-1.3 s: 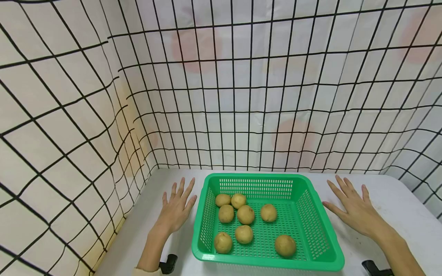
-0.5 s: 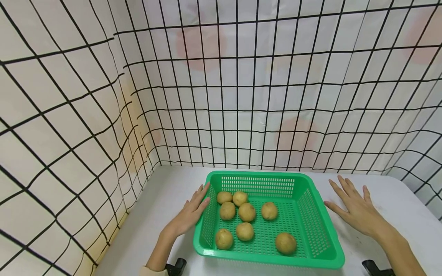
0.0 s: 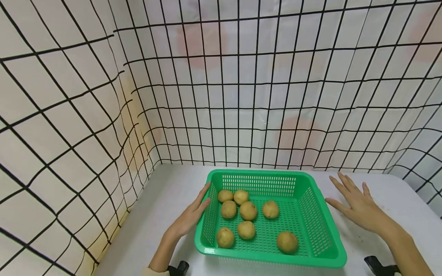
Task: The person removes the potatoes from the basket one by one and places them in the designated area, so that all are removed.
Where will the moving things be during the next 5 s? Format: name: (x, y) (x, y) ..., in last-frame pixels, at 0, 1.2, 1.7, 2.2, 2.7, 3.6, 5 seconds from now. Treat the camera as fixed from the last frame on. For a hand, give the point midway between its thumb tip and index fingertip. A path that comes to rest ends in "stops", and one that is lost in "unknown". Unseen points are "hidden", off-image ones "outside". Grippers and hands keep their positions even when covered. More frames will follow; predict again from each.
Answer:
right hand: (331, 185) (297, 161) (280, 170) (273, 186) (273, 196) (273, 205) (270, 207)

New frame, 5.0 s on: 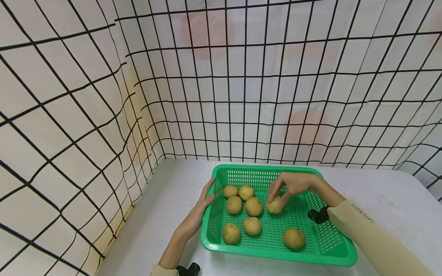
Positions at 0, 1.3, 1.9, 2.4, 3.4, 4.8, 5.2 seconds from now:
yellow oval potato: (275, 205) (333, 174) (377, 206) (378, 214) stops
right hand: (276, 204) (338, 175) (377, 202) (378, 210) (379, 207) (308, 163) (289, 168)

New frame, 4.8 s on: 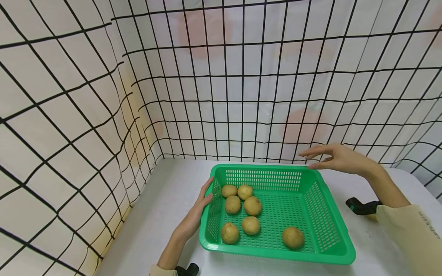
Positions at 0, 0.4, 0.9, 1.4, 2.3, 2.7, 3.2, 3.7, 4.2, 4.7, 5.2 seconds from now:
right hand: (306, 162) (287, 167) (281, 177) (279, 193) (287, 218) (289, 227) (292, 232) (292, 235) (291, 237) (291, 237) (287, 233)

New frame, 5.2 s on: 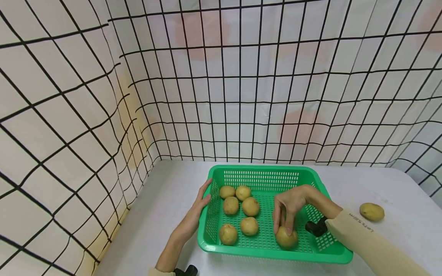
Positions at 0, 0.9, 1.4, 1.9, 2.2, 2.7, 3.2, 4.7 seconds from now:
large brownish potato: (287, 237) (273, 212) (269, 195) (270, 186) (275, 183) (288, 181) (309, 179) (374, 193)
right hand: (285, 232) (275, 208) (274, 193) (275, 185) (280, 182) (294, 179) (315, 177) (379, 190)

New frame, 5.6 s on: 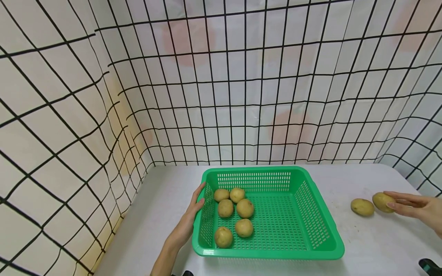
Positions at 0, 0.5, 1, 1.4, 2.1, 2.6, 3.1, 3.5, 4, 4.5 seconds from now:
right hand: (389, 194) (388, 200) (391, 198) (392, 194) (368, 178) (327, 163) (294, 156) (281, 159) (265, 169) (257, 178)

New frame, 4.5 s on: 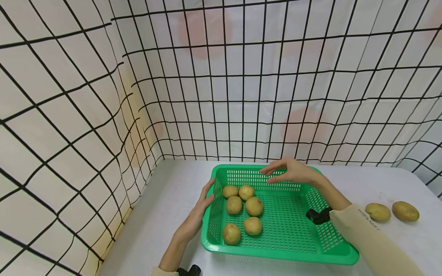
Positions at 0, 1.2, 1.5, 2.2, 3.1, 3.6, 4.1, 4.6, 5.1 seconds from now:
golden potato with dark spot: (254, 206) (254, 206) (254, 206) (252, 207) (252, 207) (253, 208) (251, 203) (252, 196) (253, 191)
right hand: (268, 177) (259, 196) (258, 200) (255, 203) (253, 205) (254, 206) (253, 201) (254, 194) (255, 188)

